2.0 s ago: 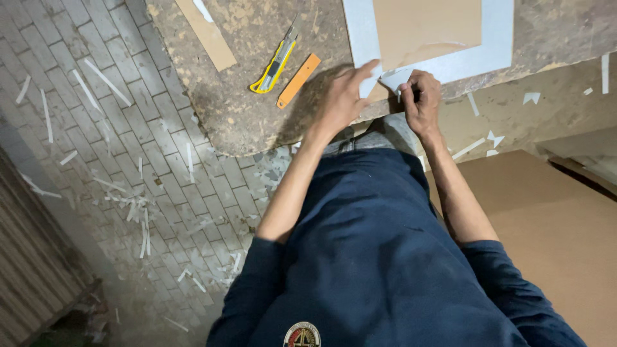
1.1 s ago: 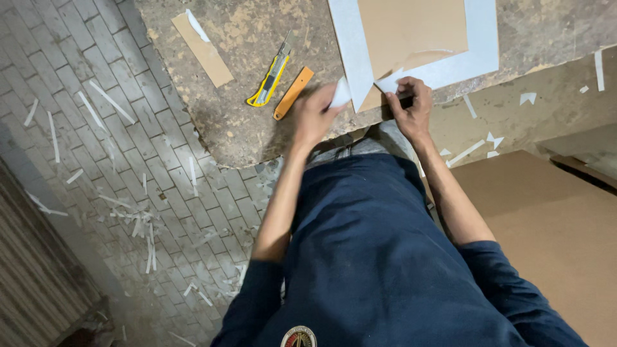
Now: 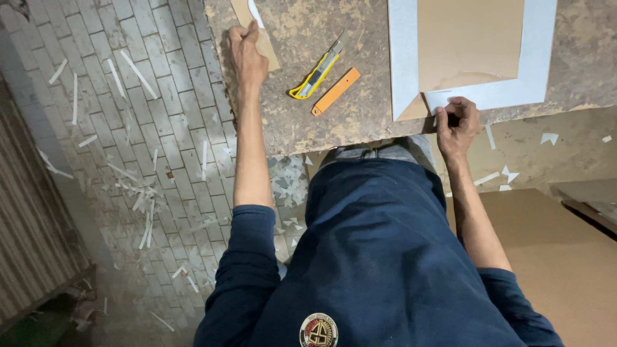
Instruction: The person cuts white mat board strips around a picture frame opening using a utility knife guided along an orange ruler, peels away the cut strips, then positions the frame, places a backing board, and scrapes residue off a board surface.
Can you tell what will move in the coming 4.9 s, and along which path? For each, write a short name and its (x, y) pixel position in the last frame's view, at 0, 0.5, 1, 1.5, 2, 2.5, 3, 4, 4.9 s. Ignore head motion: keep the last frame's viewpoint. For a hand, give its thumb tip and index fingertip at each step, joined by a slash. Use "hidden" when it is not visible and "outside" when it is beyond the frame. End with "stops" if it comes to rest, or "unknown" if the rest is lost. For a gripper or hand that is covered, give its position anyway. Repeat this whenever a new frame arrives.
left hand: (254, 47)/(256, 13) (279, 59)/(287, 30) (385, 105)/(412, 102) (386, 112)/(409, 103) (389, 109)/(410, 100) (386, 108)/(412, 98) (382, 116)/(404, 108) (369, 125)/(408, 112) (340, 111)/(352, 88)
right hand: (438, 101)/(453, 94) (437, 100)/(453, 92) (434, 104)/(450, 95) (433, 109)/(447, 101) (434, 109)/(447, 101) (434, 110)/(447, 102) (434, 111)/(446, 103) (433, 112)/(446, 103) (413, 122)/(427, 108)

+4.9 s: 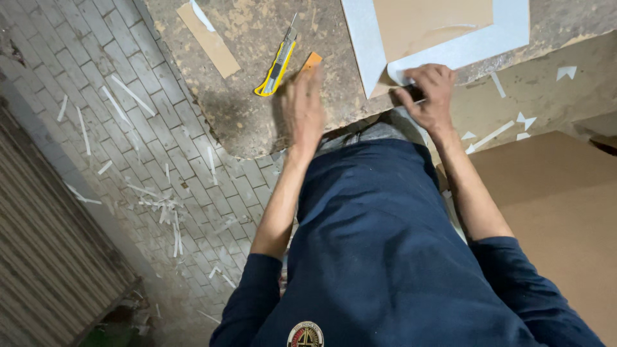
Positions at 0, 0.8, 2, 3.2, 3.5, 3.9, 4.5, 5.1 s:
orange flat ruler tool: (308, 67) (354, 88) (389, 77) (367, 61) (371, 61) (377, 67) (381, 73) (324, 88)
left hand: (316, 96)/(323, 70) (351, 102)/(349, 78) (380, 85)/(379, 56) (379, 88)/(362, 46) (381, 94)/(365, 49) (366, 83)/(373, 61) (358, 82)/(375, 69) (318, 104)/(317, 82)
right hand: (395, 91)/(406, 73) (401, 101)/(404, 87) (408, 92)/(412, 77) (383, 126)/(384, 97) (389, 125)/(387, 97) (391, 125)/(386, 103) (397, 118)/(402, 92) (387, 125)/(381, 98)

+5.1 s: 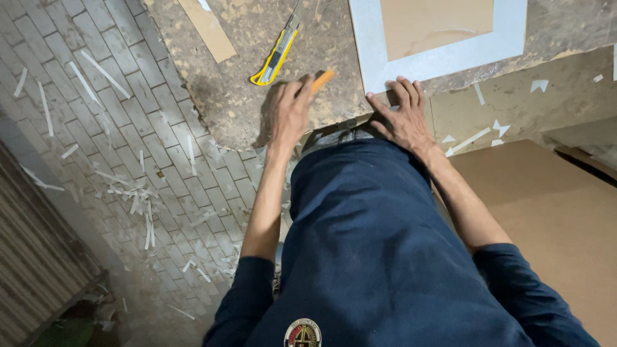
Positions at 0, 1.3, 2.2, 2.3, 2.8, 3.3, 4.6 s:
brown board with white border: (438, 27) outside outside outside outside outside outside
orange flat ruler tool: (318, 83) (254, 93) stops
left hand: (309, 99)/(309, 76) (301, 73)/(271, 24) (542, 19)/outside (567, 10)/outside outside outside outside
right hand: (374, 124)/(371, 97) (458, 66)/(471, 25) outside outside outside outside outside

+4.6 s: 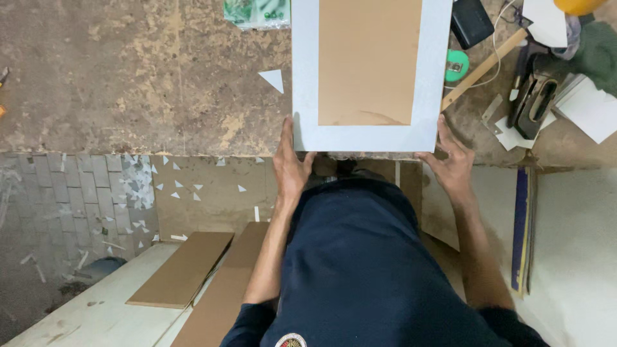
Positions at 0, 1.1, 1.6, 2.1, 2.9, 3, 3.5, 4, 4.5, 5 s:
brown board with white border: (368, 60) (376, 38) (400, 9) (400, 9) hidden hidden hidden hidden hidden hidden
plain brown backing board: (183, 269) (183, 269) (183, 269) (183, 269) (183, 269) (183, 269) (190, 271) (164, 253) (61, 191) (108, 157)
left hand: (314, 151)/(286, 118) (319, 150)/(296, 110) (312, 152)/(280, 122) (265, 228)/(244, 222) (203, 276)/(201, 294) (207, 275)/(204, 295) (203, 277)/(203, 292) (165, 264)/(167, 264) (74, 282)/(45, 278) (137, 138)/(103, 118)
right hand: (416, 152)/(441, 117) (419, 148)/(442, 117) (402, 142)/(436, 101) (297, 142)/(287, 131) (274, 133)/(258, 121) (269, 134)/(254, 121) (258, 142)/(245, 129) (253, 168)/(240, 154) (131, 193)/(126, 187) (110, 153)/(99, 121)

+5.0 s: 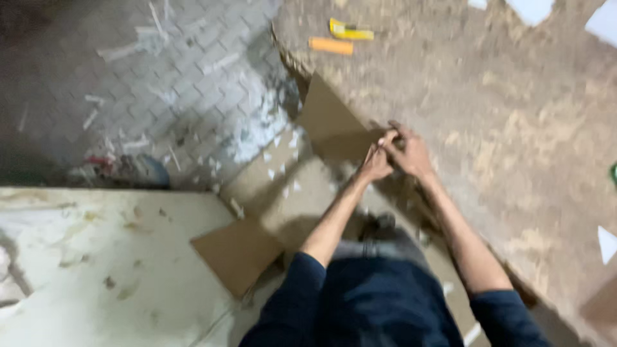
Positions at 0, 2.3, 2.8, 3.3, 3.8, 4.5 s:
yellow utility knife: (351, 31) (351, 31) (351, 31) (351, 31) (351, 31) (314, 14)
plain brown backing board: (337, 125) (230, 168) (358, 62) (471, 166) (463, 154) (452, 139)
left hand: (409, 150)/(410, 116) (262, 189)/(264, 204) (257, 113)/(267, 95) (417, 185)/(437, 180) (385, 74)/(396, 53) (310, 21)/(311, 11)

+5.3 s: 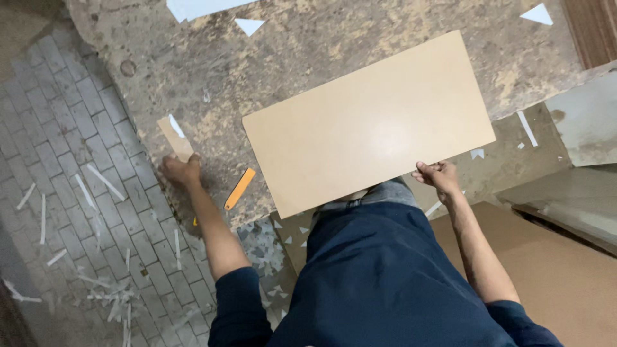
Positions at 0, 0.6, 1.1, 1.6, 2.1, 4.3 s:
cardboard strip with white glue: (176, 140) (184, 127) (283, 221) (291, 202) (329, 208) (314, 145)
green plastic packet: outside outside outside (344, 99) (334, 131) hidden
left hand: (196, 150)/(170, 150) (199, 140)/(181, 139) (301, 232)/(276, 225) (309, 216)/(290, 202) (333, 222)/(332, 203) (305, 152)/(308, 140)
right hand: (418, 158)/(419, 160) (484, 1)/outside outside (359, 118)/(360, 114) (351, 143)/(354, 138) unknown

